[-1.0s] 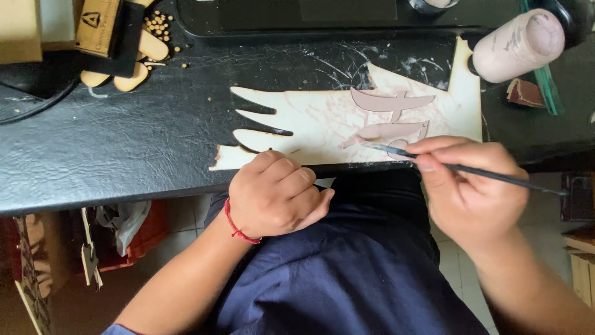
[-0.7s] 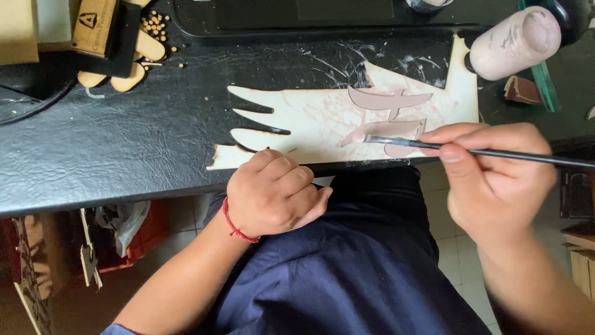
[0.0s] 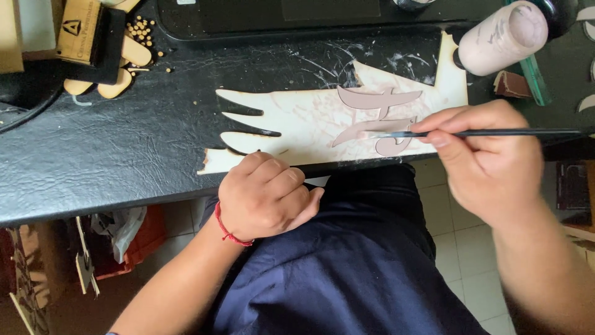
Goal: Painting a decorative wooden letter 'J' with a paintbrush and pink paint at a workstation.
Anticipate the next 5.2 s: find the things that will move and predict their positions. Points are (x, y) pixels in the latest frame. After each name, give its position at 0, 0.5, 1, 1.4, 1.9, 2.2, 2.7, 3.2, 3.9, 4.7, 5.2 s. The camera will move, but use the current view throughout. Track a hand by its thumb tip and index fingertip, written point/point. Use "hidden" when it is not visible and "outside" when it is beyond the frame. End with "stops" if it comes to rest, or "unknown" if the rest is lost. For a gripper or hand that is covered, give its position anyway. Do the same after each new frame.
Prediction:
black-handled paintbrush: (479, 133) (463, 179) (476, 175) (464, 130) (433, 101) (438, 117) (450, 122) (444, 136) (426, 196) (421, 144) (413, 173)
right hand: (433, 129)/(450, 130) (414, 158)/(426, 166) (428, 154)/(438, 165) (436, 117)/(452, 125) (387, 107)/(396, 103) (401, 120)/(411, 114) (404, 120)/(416, 122) (399, 131)/(415, 131) (373, 174)/(378, 183) (380, 134)/(393, 137) (370, 152)/(382, 159)

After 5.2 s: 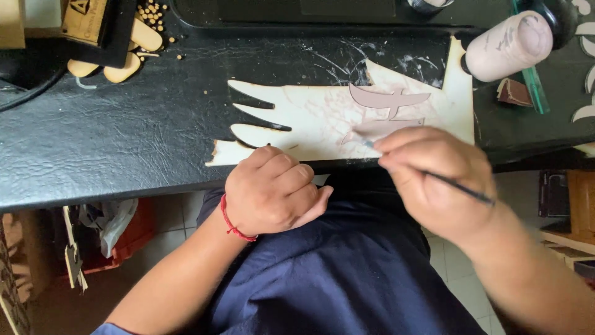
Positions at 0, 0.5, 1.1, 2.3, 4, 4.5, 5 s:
black-handled paintbrush: (426, 172) (565, 165) (532, 207) (586, 262) hidden hidden outside
pink painted wooden script letter: (390, 117) (390, 117) (401, 124) (529, 81) outside hidden hidden
unpainted wooden script letter: hidden hidden hidden hidden outside (443, 78) (403, 133)
left hand: (335, 190)/(302, 197) (335, 191)/(309, 195) (368, 153)/(375, 99) (476, 97)/(489, 43) outside (438, 14)/(418, 52) (367, 154)/(386, 94)
right hand: (383, 150)/(396, 157) outside/(583, 181) (548, 217)/(556, 212) (558, 246)/(572, 246) unknown

